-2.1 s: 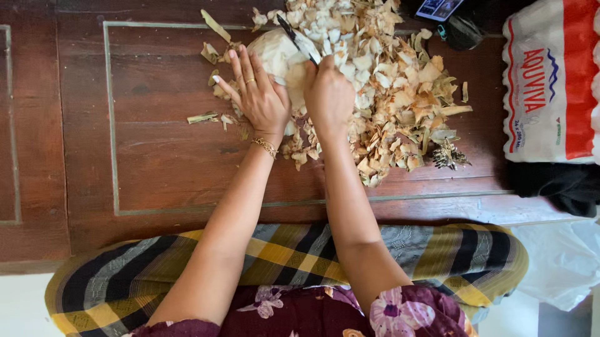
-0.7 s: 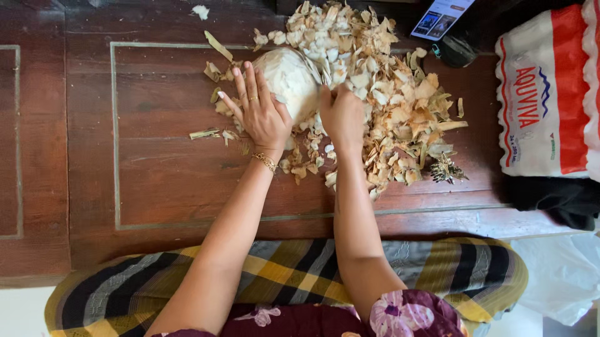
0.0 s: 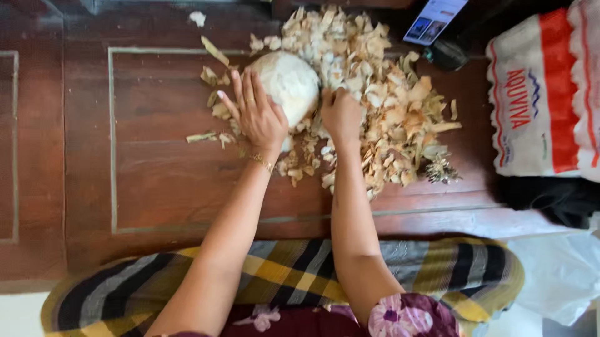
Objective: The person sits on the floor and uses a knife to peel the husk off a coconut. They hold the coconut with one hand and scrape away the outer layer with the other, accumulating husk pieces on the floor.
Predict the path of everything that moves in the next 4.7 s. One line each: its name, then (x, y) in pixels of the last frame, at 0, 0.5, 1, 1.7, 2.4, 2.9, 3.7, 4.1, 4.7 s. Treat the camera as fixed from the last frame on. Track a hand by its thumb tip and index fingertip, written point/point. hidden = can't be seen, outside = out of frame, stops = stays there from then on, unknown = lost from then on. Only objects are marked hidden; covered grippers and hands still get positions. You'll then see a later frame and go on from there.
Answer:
dark-bladed knife: (325, 80) (316, 72) (299, 76) (294, 60) (291, 83) (310, 71) (298, 75) (302, 75) (312, 82)
right hand: (326, 86)/(336, 96) (325, 84)/(332, 101) (308, 87)/(318, 99) (304, 68)/(318, 75) (302, 98)/(314, 106) (320, 82)/(327, 98) (309, 88)/(318, 100) (313, 87)/(321, 100) (324, 103)/(327, 117)

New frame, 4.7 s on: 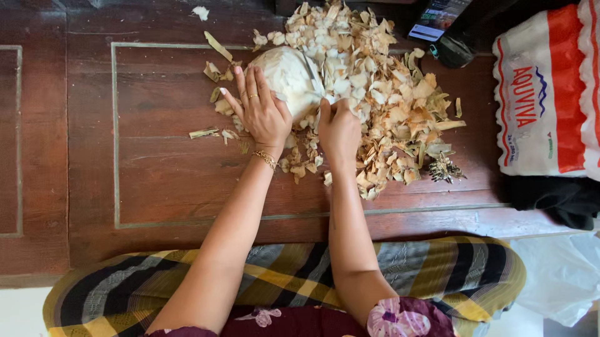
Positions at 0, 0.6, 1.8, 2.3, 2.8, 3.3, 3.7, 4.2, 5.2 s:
dark-bladed knife: (315, 81) (317, 71) (326, 71) (325, 70) (324, 70) (322, 82) (306, 77) (321, 86) (313, 74)
left hand: (273, 96)/(254, 68) (271, 95)/(253, 67) (321, 107)/(312, 79) (320, 101)/(314, 101) (306, 103)/(276, 62) (281, 89)/(275, 68) (281, 87)/(274, 67) stops
right hand: (327, 102)/(330, 116) (325, 86)/(331, 99) (334, 88)/(333, 98) (334, 86)/(332, 99) (333, 88)/(331, 101) (329, 102)/(329, 104) (315, 94)/(315, 98) (326, 108)/(324, 107) (319, 86)/(321, 88)

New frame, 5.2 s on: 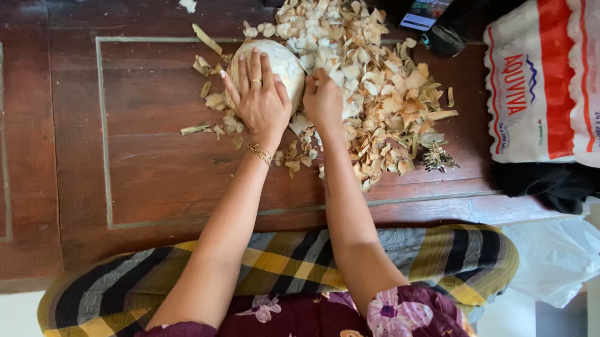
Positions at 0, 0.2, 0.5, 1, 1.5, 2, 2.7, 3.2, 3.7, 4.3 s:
dark-bladed knife: (304, 65) (304, 71) (315, 72) (303, 74) (296, 64) (306, 57) (296, 68) (301, 72) (291, 67) (299, 74)
left hand: (275, 76)/(262, 55) (275, 74)/(261, 54) (274, 73)/(265, 56) (275, 76)/(267, 57) (279, 82)/(271, 59) (279, 81)/(273, 59) (280, 74)/(271, 56) (278, 77)/(270, 58) (279, 82)/(272, 64) (279, 83)/(272, 64)
right hand: (311, 77)/(313, 79) (313, 89)/(316, 90) (320, 91)/(322, 94) (314, 94)/(314, 97) (307, 82)/(311, 86) (316, 69)/(317, 70) (302, 94)/(306, 93) (307, 96)/(303, 98) (304, 89)/(306, 91) (317, 102)/(312, 105)

